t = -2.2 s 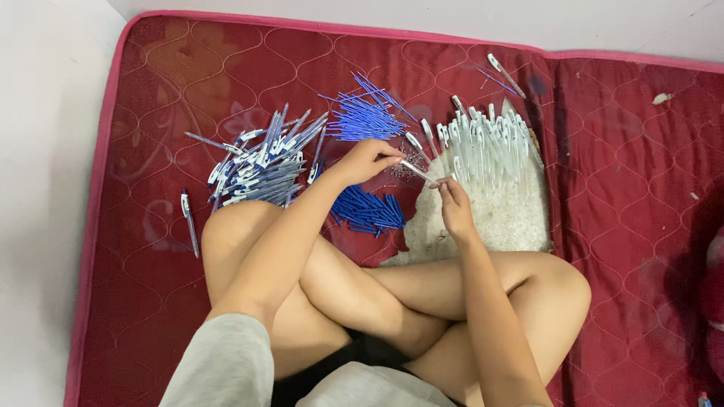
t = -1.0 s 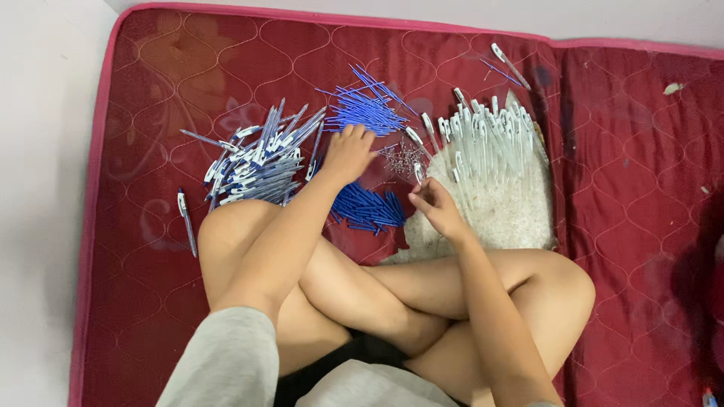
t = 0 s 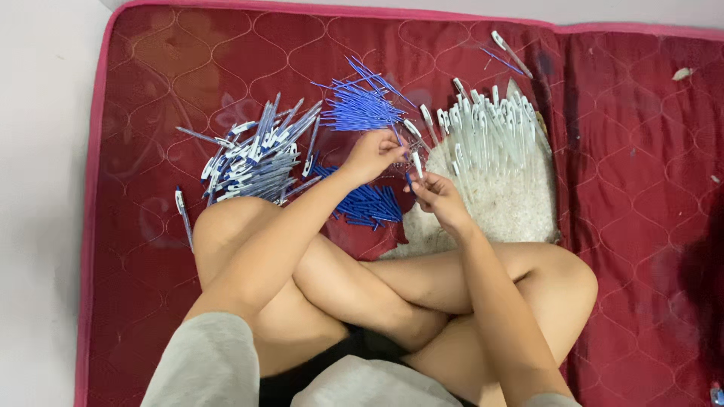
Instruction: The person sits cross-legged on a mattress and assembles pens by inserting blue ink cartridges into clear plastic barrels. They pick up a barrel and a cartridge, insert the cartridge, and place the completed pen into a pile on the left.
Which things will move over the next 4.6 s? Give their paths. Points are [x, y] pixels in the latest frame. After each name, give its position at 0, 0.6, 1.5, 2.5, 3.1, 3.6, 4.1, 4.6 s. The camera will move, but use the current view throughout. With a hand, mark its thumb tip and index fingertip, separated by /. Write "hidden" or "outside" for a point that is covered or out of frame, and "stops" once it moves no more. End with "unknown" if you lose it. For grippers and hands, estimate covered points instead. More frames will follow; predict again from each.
clear pen barrel with white clip: [419, 168] [436, 158] [465, 157] [446, 155] [442, 159] [430, 174] stops
thin blue ink cartridge: [398, 138] [399, 136] [406, 144] [412, 110] [405, 145] hidden hidden hidden
short dark blue pen plunger: [408, 179] [426, 174] [435, 169] hidden [376, 137] hidden hidden hidden
left hand: [405, 149]/[405, 143] [407, 155]/[408, 150] [420, 155]/[423, 147] [395, 115]/[396, 131] [399, 139]/[383, 141] [415, 161]/[427, 147] [404, 161]/[401, 165] [411, 162]/[393, 174]
right hand: [411, 180]/[412, 184] [422, 172]/[420, 171] [439, 168]/[442, 169] [448, 158]/[443, 152] [438, 164]/[440, 152] [418, 178]/[424, 169] stops

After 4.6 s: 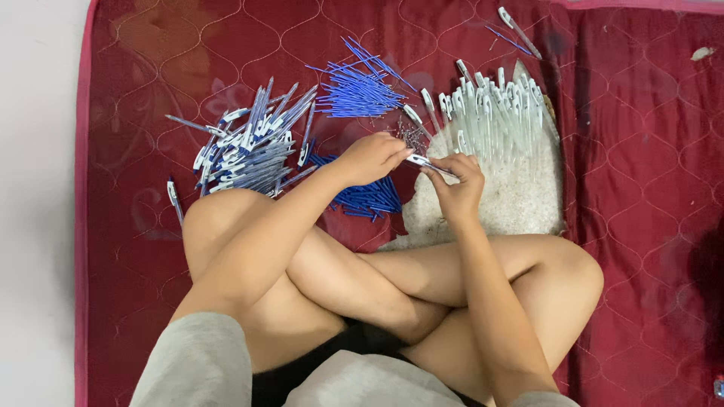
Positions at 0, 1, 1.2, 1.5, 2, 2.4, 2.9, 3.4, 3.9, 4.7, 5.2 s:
clear pen barrel with white clip: [429, 165] [428, 167] [425, 166] [424, 167] [315, 152] [245, 142] stops
clear pen barrel with white clip: hidden [464, 149] [464, 149] [464, 149] [464, 149] [466, 163] [415, 171] [411, 172] [421, 157] [430, 161] [415, 169]
left hand: [412, 151]/[393, 164] [408, 152]/[394, 170] [409, 152]/[388, 173] [411, 158]/[403, 166] [243, 123]/[241, 126] [374, 150]/[372, 138] [386, 167]/[389, 160] [397, 167]/[397, 165] [354, 126]/[352, 115] [382, 146]/[387, 147] [394, 159]/[394, 159]
right hand: [420, 167]/[429, 160] [419, 169]/[430, 164] [417, 169]/[428, 166] [413, 172]/[433, 149] [448, 172]/[460, 157] [457, 154]/[463, 154] [410, 175]/[410, 163] [408, 177]/[406, 167] [423, 160]/[420, 152] [422, 162]/[423, 150] [407, 171]/[406, 159]

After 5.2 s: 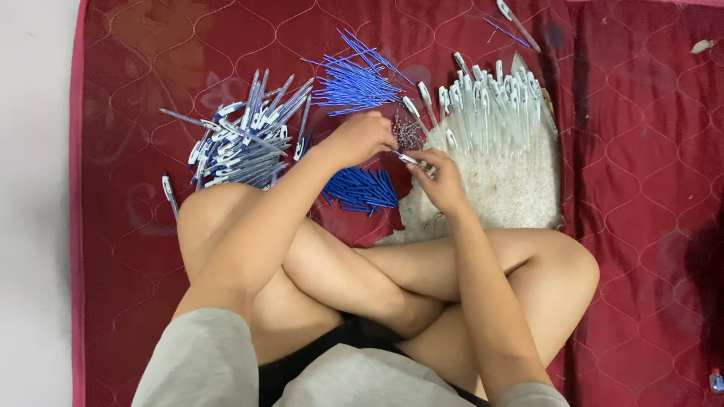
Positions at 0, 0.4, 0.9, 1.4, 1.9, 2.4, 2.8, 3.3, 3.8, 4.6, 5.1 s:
clear pen barrel with white clip: [413, 162] [415, 162] [412, 168] [412, 166] [412, 166] [411, 166] [412, 167] [414, 161] [415, 165] [341, 112] [297, 80]
short dark blue pen plunger: hidden hidden [363, 154] [373, 151] [377, 151] [383, 154] [396, 160] [399, 153] hidden hidden hidden
left hand: [393, 152]/[392, 152] [366, 151]/[358, 143] [361, 161]/[360, 151] [370, 160]/[371, 150] [370, 159]/[371, 149] [379, 155]/[381, 151] [393, 161]/[394, 158] [394, 155]/[397, 151] [396, 160]/[393, 164] [232, 138]/[211, 118] [369, 141]/[372, 132]
right hand: [405, 164]/[404, 151] [413, 164]/[403, 149] [408, 168]/[397, 155] [407, 168]/[396, 156] [407, 168]/[397, 157] [410, 168]/[399, 158] [407, 168]/[398, 155] [406, 165]/[407, 155] [405, 168]/[410, 157] [436, 166]/[449, 151] [433, 159]/[438, 151]

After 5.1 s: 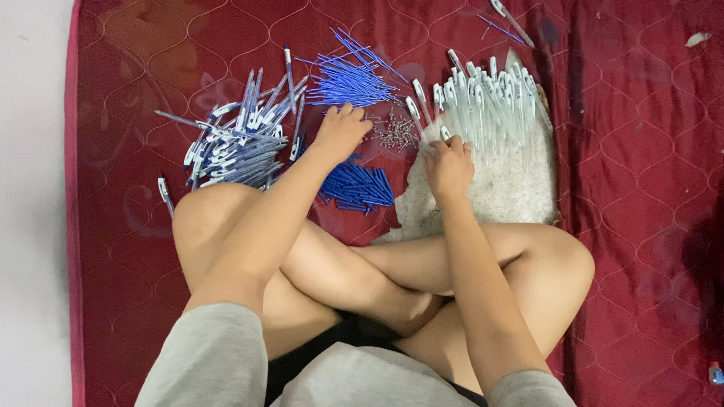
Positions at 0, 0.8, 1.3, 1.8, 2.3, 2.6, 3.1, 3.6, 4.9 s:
clear pen barrel with white clip: [417, 119] [414, 122] [405, 128] [403, 132] [395, 143] [403, 139] [412, 133] [415, 135] [406, 159]
thin blue ink cartridge: hidden hidden hidden hidden hidden hidden [352, 111] [386, 120] [392, 149]
left hand: [364, 139]/[367, 130] [364, 111]/[364, 110] [379, 116]/[382, 115] [377, 124]/[378, 127] [382, 129]/[381, 127] [355, 108]/[347, 103] [330, 112]/[326, 103] [366, 120]/[373, 119] [365, 159]/[356, 149]
right hand: [428, 155]/[433, 148] [442, 145]/[436, 140] [434, 144]/[425, 144] [434, 144]/[424, 140] [407, 153]/[407, 149] [407, 152]/[403, 147] [419, 149]/[413, 145] [426, 140]/[418, 148] [406, 162]/[393, 148]

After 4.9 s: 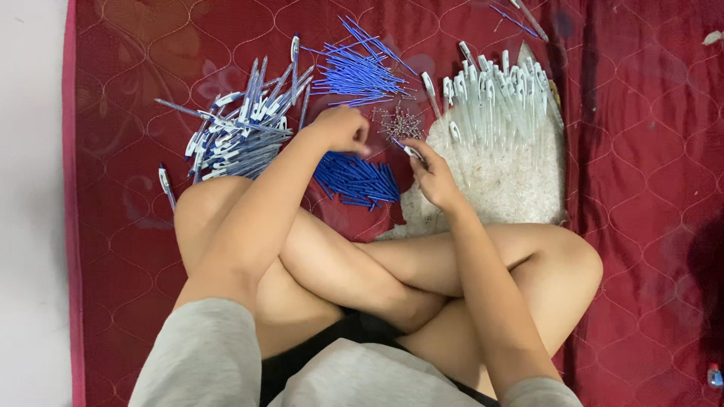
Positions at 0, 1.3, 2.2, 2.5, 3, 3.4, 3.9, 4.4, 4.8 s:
clear pen barrel with white clip: [414, 155] [411, 158] [417, 151] [418, 153] [325, 112] [288, 100] [237, 84] stops
clear pen barrel with white clip: [456, 137] [456, 137] [456, 137] [456, 137] [456, 137] [457, 140] [450, 131] [435, 133] [433, 133]
left hand: [371, 153]/[362, 143] [392, 157]/[392, 151] [393, 150]/[392, 147] [397, 154]/[392, 161] [305, 112]/[302, 109] [289, 91]/[281, 88] [366, 123]/[366, 117] [375, 130]/[377, 110] [372, 126]/[378, 112]
right hand: [413, 157]/[400, 143] [408, 162]/[401, 141] [409, 157]/[416, 137] [409, 160]/[417, 141] [433, 154]/[448, 132] [450, 152]/[459, 145] [449, 144]/[447, 136] [437, 142]/[435, 134] [436, 143]/[432, 135]

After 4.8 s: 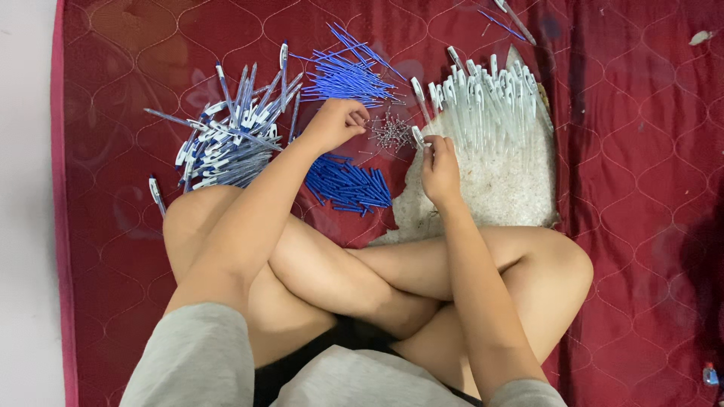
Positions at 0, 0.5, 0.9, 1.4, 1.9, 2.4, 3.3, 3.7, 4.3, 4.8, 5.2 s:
clear pen barrel with white clip: [421, 140] [401, 147] [397, 151] [410, 145] [407, 151] [388, 176] [409, 150] [446, 131] [453, 131] stops
thin blue ink cartridge: hidden hidden hidden [358, 109] [353, 112] [344, 119] [392, 112] [399, 121] [397, 117] stops
short dark blue pen plunger: hidden hidden hidden hidden hidden hidden [398, 151] [427, 140] stops
left hand: [363, 132]/[369, 118] [386, 134]/[387, 137] [385, 145]/[384, 145] [342, 119]/[339, 106] [336, 117]/[332, 114] [319, 140]/[317, 140] [395, 122]/[394, 113] [400, 138]/[401, 130] [408, 123]/[407, 115] [405, 122]/[403, 114] [402, 116]/[402, 109]
right hand: [427, 148]/[423, 140] [411, 151]/[403, 143] [404, 156]/[396, 147] [418, 144]/[410, 145] [394, 164]/[400, 161] [385, 188]/[392, 177] [397, 157]/[400, 156] [434, 134]/[429, 136] [433, 138]/[436, 140] stops

